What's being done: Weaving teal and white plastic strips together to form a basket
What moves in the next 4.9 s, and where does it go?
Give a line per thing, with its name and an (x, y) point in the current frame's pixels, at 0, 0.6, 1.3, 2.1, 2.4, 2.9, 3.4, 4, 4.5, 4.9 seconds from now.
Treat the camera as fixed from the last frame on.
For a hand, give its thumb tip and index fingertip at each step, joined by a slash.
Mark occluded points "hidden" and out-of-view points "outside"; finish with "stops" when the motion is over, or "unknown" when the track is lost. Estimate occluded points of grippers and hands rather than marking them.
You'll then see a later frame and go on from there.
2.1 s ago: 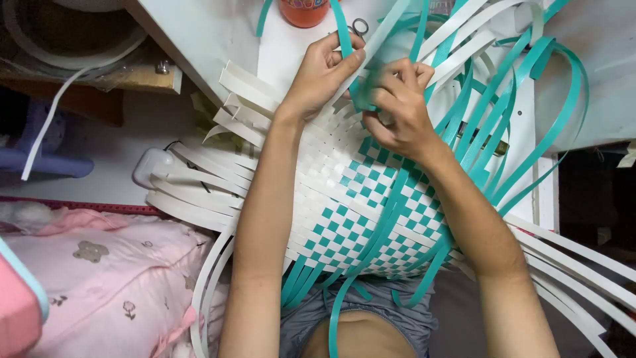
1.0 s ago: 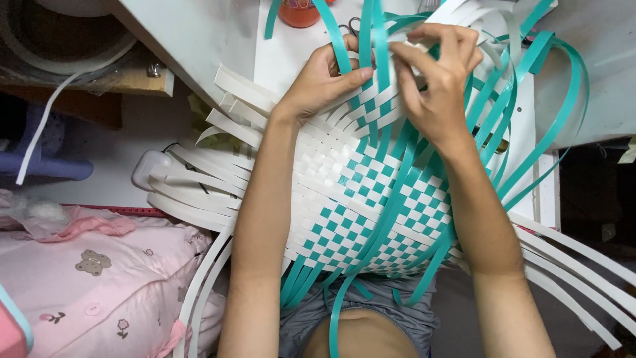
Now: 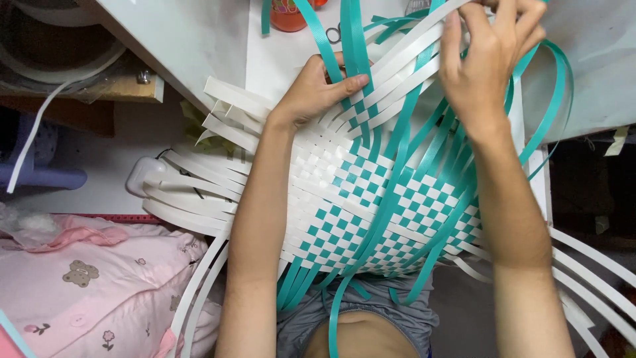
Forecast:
left hand: (368, 77)/(367, 79) (368, 77)/(364, 81) (369, 76)/(359, 91) (363, 70)/(364, 65) (366, 77)/(351, 87) (367, 76)/(372, 62) (367, 76)/(367, 78) (358, 72)/(363, 69) (360, 77)/(362, 51) (355, 74)/(354, 43)
right hand: (459, 14)/(457, 18) (417, 36)/(425, 31) (402, 59)/(404, 49) (402, 93)/(391, 80) (384, 51)/(383, 55) (412, 30)/(406, 44) (377, 46)/(381, 41) (356, 70)/(377, 64) (362, 70)/(376, 60) (362, 81)/(375, 70)

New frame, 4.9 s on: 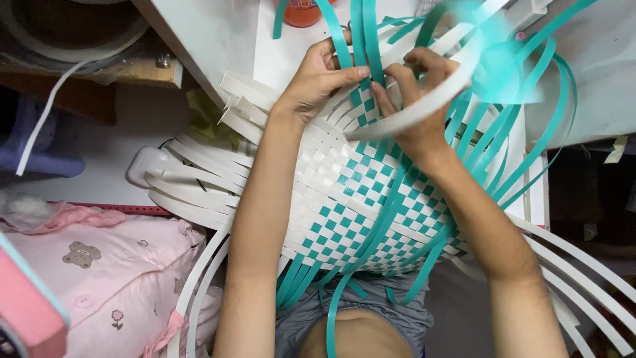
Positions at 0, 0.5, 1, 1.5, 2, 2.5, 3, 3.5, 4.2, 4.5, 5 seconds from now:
left hand: (369, 71)/(369, 41) (366, 73)/(365, 45) (363, 78)/(361, 61) (352, 82)/(331, 69) (349, 81)/(354, 52) (356, 71)/(360, 72) (363, 70)/(360, 61) (365, 61)/(366, 52) (372, 61)/(378, 31) (373, 66)/(380, 55) (374, 67)/(377, 58)
right hand: (375, 79)/(390, 68) (393, 72)/(392, 66) (422, 66)/(414, 69) (433, 69)/(422, 69) (428, 68)/(423, 71) (428, 64)/(422, 68) (428, 63)/(425, 64) (408, 71)/(402, 68) (396, 80)/(386, 58) (400, 81)/(393, 66) (444, 24)/(451, 23)

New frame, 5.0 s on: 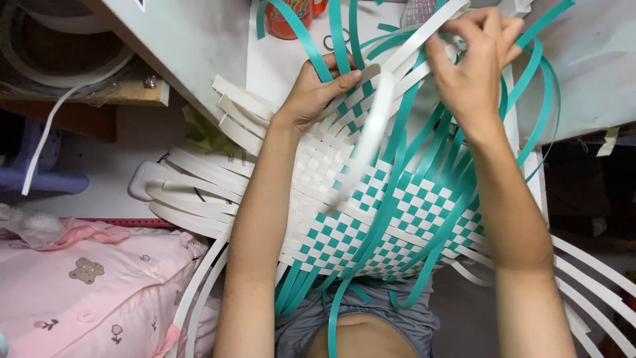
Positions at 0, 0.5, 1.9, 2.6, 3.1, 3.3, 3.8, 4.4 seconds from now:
left hand: (360, 75)/(363, 66) (361, 75)/(361, 70) (361, 70)/(357, 66) (364, 74)/(367, 57) (368, 66)/(360, 73) stops
right hand: (426, 30)/(433, 29) (401, 65)/(390, 62) (384, 83)/(377, 79) (383, 69)/(378, 86) (393, 72)/(421, 43) (408, 74)/(422, 60) (395, 55)/(420, 31) (388, 30)/(393, 42)

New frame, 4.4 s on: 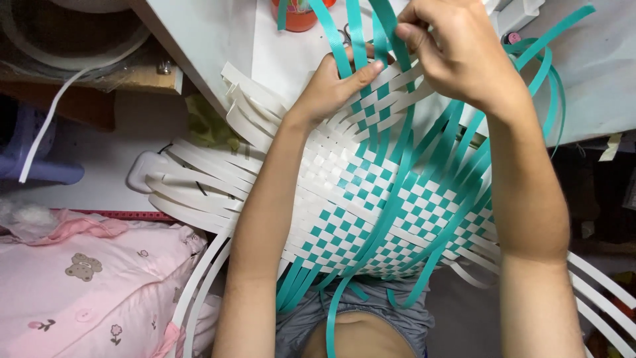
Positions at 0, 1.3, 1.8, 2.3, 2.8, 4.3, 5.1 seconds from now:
left hand: (380, 64)/(384, 55) (402, 76)/(393, 70) (394, 77)/(374, 76) (395, 74)/(380, 77) (395, 74)/(388, 69) (392, 70)/(384, 69) (393, 70)/(389, 63)
right hand: (405, 27)/(410, 40) (451, 108)/(449, 104) (415, 116)/(407, 92) (424, 106)/(413, 97) (426, 89)/(441, 69) (434, 165)/(437, 127) (414, 116)/(421, 108)

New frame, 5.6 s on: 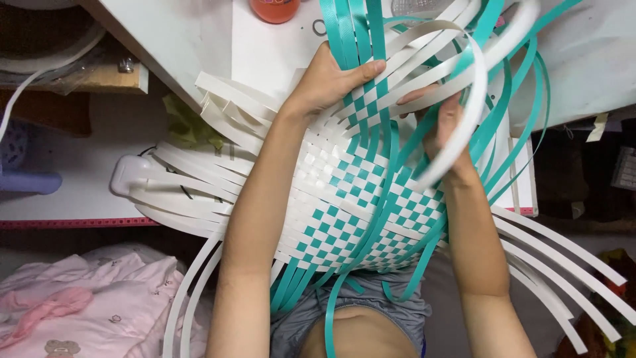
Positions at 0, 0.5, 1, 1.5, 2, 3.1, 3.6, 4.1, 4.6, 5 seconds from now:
left hand: (383, 63)/(379, 53) (383, 64)/(379, 54) (385, 65)/(381, 49) (383, 65)/(380, 49) (385, 67)/(382, 48) (387, 71)/(382, 61) (387, 71)/(383, 55) (387, 69)/(351, 75) (386, 69)/(378, 59) (387, 68)/(375, 65)
right hand: (455, 94)/(405, 106) (463, 103)/(420, 98) (449, 69)/(425, 71) (456, 65)/(434, 69) (449, 67)/(425, 88) (430, 82)/(405, 127) (391, 108)/(416, 88) (419, 115)/(408, 118) (440, 86)/(433, 98) (455, 82)/(462, 80)

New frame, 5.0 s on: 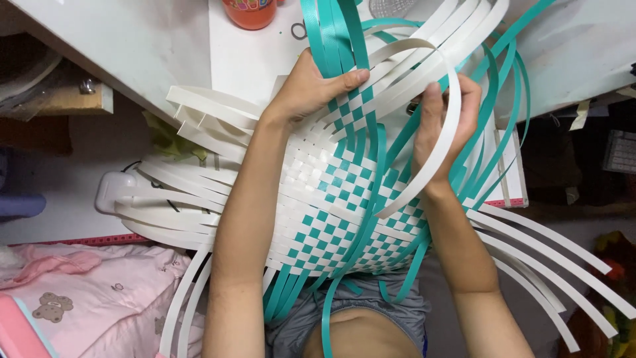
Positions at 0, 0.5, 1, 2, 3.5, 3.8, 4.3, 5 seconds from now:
left hand: (367, 73)/(355, 70) (368, 71)/(359, 67) (366, 72)/(360, 64) (365, 81)/(359, 71) (371, 75)/(364, 71) (368, 76)/(356, 74) (371, 79)/(367, 64) (372, 73)/(366, 65)
right hand: (434, 85)/(442, 82) (456, 92)/(468, 88) (478, 125)/(476, 125) (452, 65)/(467, 62) (446, 79)/(455, 64) (448, 51)/(437, 48) (413, 77)/(404, 58) (382, 108)/(391, 80)

